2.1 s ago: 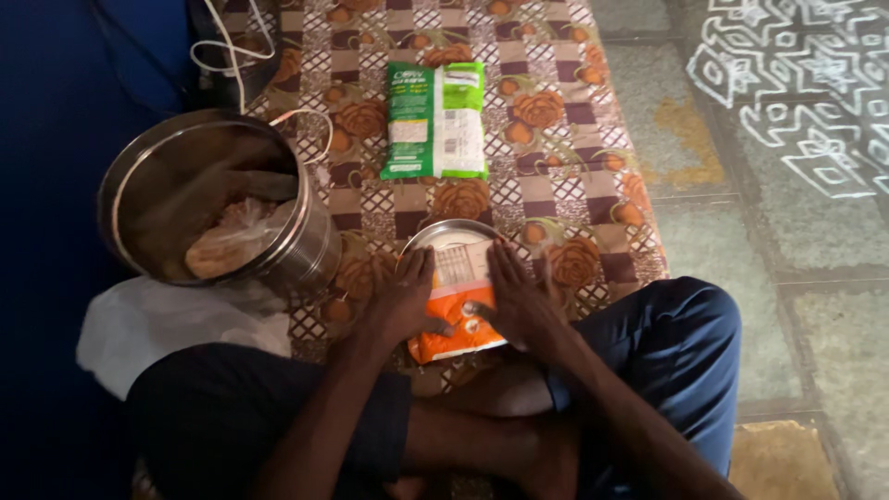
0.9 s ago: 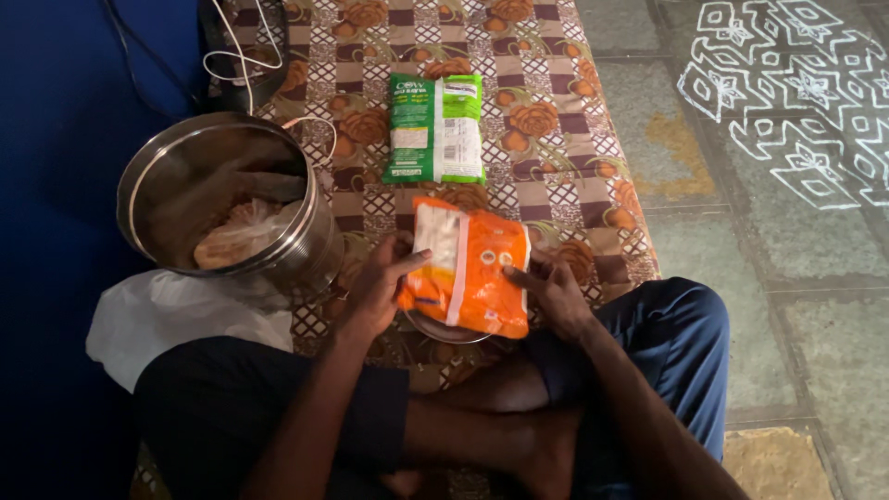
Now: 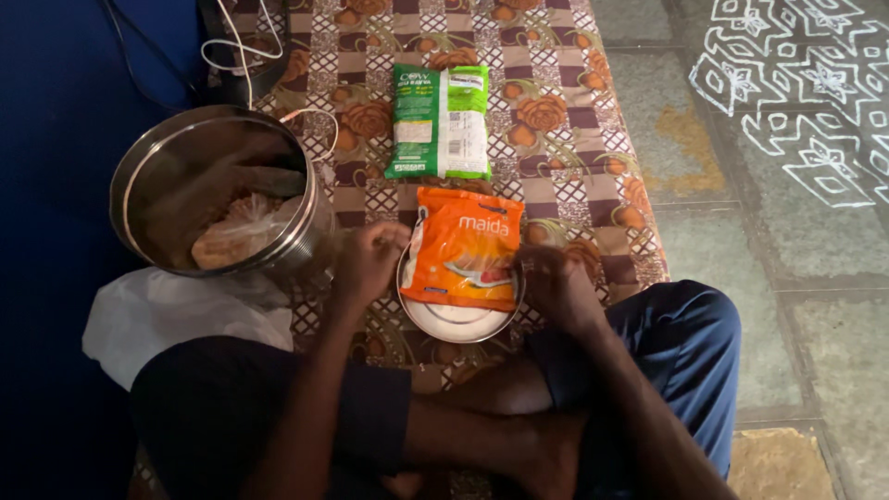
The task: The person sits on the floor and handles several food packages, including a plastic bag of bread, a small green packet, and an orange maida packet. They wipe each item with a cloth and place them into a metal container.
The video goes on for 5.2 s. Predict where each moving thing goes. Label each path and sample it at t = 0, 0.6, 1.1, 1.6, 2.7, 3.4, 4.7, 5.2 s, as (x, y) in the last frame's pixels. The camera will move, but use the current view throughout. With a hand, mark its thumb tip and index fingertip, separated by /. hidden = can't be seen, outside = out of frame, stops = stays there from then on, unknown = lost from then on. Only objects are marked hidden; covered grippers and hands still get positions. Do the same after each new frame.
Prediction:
orange maida packet: (464, 250) (470, 248) (472, 283) (466, 226) (447, 232) (478, 288) (483, 288) (478, 271)
left hand: (397, 243)/(403, 237) (429, 264)/(411, 220) (434, 258)/(422, 254) (422, 238)/(408, 212) (419, 233)/(411, 220) (449, 285)/(453, 266) (449, 290)/(448, 256) (447, 284)/(448, 254)
right hand: (531, 278)/(521, 259) (501, 262)/(521, 205) (503, 267)/(499, 242) (506, 264)/(536, 202) (498, 283)/(516, 217) (515, 270)/(505, 261) (533, 271)/(532, 242) (538, 282)/(521, 247)

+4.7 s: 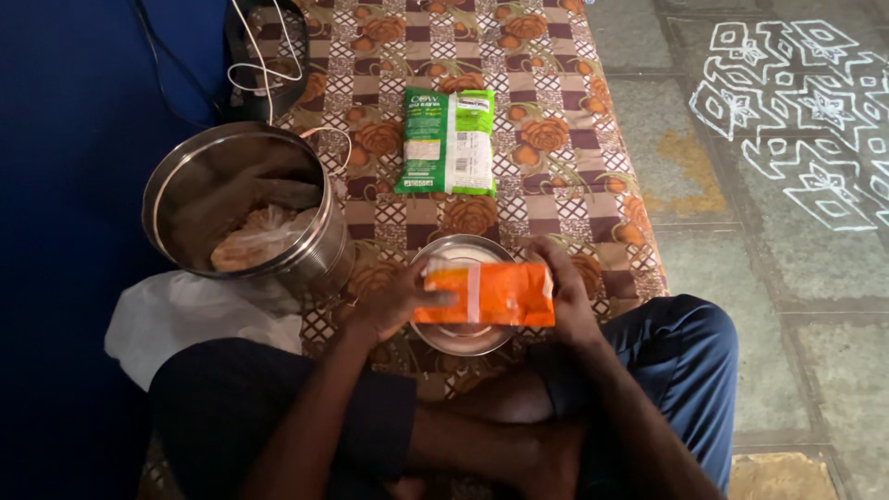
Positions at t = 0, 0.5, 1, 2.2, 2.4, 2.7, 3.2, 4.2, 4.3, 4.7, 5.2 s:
orange maida packet: (485, 293) (480, 276) (479, 288) (275, 189) (278, 196) (265, 197) (257, 190) (242, 185) stops
left hand: (453, 295)/(452, 264) (451, 289)/(452, 261) (457, 301)/(453, 265) (232, 172)/(210, 142) (227, 173)/(210, 127) (283, 213)/(280, 179) (293, 210)/(309, 179) (404, 240)/(404, 234) (428, 260)/(436, 247) (437, 252)/(441, 243) (433, 237)/(441, 231)
right hand: (533, 277)/(532, 250) (538, 288)/(522, 255) (514, 296)/(512, 265) (514, 288)/(506, 274) (513, 287)/(503, 274) (514, 289)/(504, 275) (508, 293)/(499, 282) (499, 285)/(499, 278) (502, 279)/(498, 274) (505, 209)/(513, 193) (461, 170)/(458, 171)

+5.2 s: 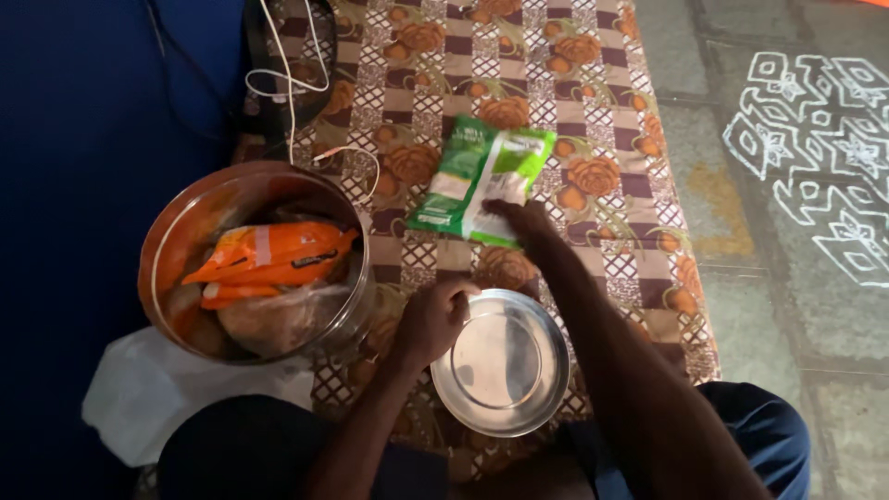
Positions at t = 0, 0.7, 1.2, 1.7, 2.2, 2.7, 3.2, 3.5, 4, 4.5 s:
green idli ravva packet: (483, 181) (540, 317) (669, 226) (834, 296) (543, 339) (525, 342) (523, 311) (545, 313) (515, 309) (509, 332)
round steel lid: (499, 362) (499, 362) (499, 362) (499, 362) hidden hidden hidden hidden (602, 245) (628, 237)
left hand: (467, 297)/(475, 289) (504, 335)/(520, 305) (613, 306)/(619, 258) outside/(863, 296) (516, 282)/(515, 291) (494, 297)/(490, 297) (505, 274)/(501, 276) (513, 274)/(518, 271) (497, 274)/(496, 275) (486, 294)/(488, 302)
right hand: (495, 210)/(490, 208) (614, 316)/(567, 312) (686, 288)/(676, 265) outside/(870, 231) (591, 293)/(574, 312) (558, 311)/(558, 307) (578, 302)/(565, 288) (579, 308)/(582, 292) (639, 282)/(663, 253) (594, 304)/(590, 288)

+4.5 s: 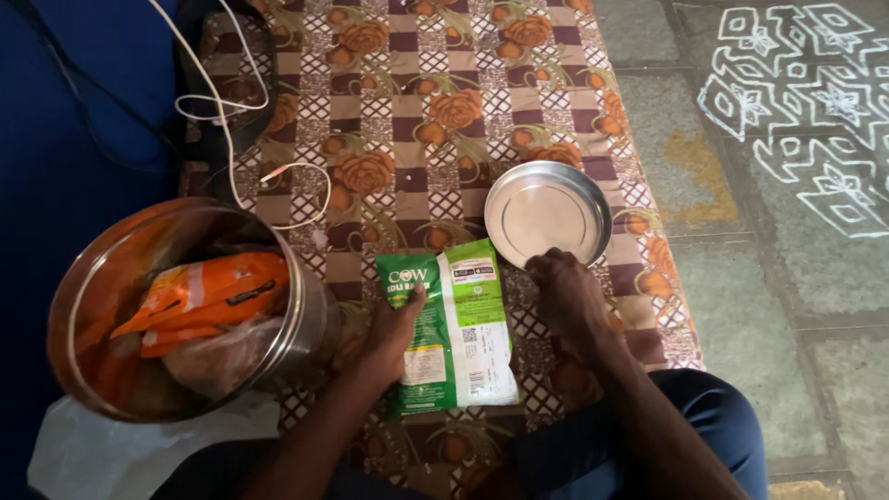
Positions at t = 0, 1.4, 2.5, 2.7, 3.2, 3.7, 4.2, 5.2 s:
left hand: (420, 289)/(425, 297) (465, 359)/(420, 270) (459, 354)/(420, 268) (459, 335)/(423, 265) (441, 260)/(431, 235) (442, 249)/(440, 255) (452, 262)/(450, 264) (438, 247)/(442, 257)
right hand: (533, 288)/(529, 271) (446, 294)/(473, 243) (439, 310)/(489, 261) (456, 306)/(506, 258) (459, 281)/(454, 273) (459, 282)/(460, 261) (462, 280)/(459, 261) (456, 280)/(454, 276)

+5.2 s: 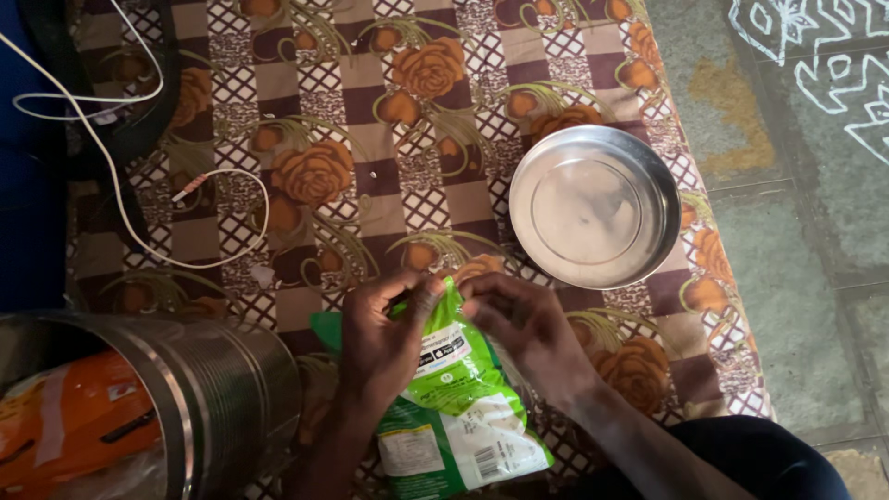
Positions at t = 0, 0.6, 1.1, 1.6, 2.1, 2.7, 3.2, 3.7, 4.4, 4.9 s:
green idli ravva packet: (444, 393) (451, 380) (449, 395) (452, 394) (466, 383) (440, 400) (433, 382) (434, 371) (429, 376) (437, 383)
left hand: (439, 282)/(445, 287) (482, 359)/(443, 299) (466, 344)/(439, 276) (455, 337)/(432, 277) (478, 394)/(442, 324) (456, 478)/(423, 380) (435, 428)/(410, 355) (443, 449)/(413, 360) (444, 456)/(413, 359) (424, 404)/(422, 349)
right hand: (466, 319)/(461, 307) (429, 386)/(435, 299) (402, 452)/(407, 337) (449, 338)/(479, 261) (424, 460)/(439, 369) (437, 446)/(475, 358) (409, 446)/(429, 364) (422, 324)/(465, 251) (446, 382)/(502, 316) (400, 467)/(425, 373)

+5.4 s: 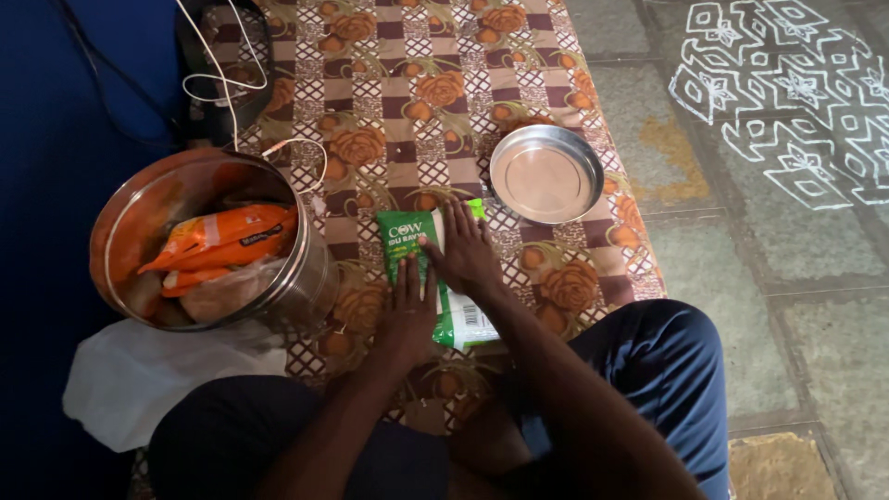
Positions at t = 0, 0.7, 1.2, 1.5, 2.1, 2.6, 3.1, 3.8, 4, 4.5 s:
left hand: (447, 353)/(426, 266) (434, 334)/(424, 267) (427, 310)/(427, 267) (439, 336)/(428, 259) (448, 317)/(427, 261) (429, 240)/(394, 208) (439, 259)/(401, 223) (452, 272)/(423, 233) (446, 269)/(422, 231) (444, 271)/(421, 231)
right hand: (419, 241)/(448, 199) (439, 345)/(470, 290) (423, 254)/(459, 214) (425, 234)/(454, 197) (449, 370)/(475, 300) (445, 368)/(473, 292) (441, 361)/(475, 289) (451, 362)/(477, 292) (442, 331)/(470, 279) (422, 271)/(454, 231)

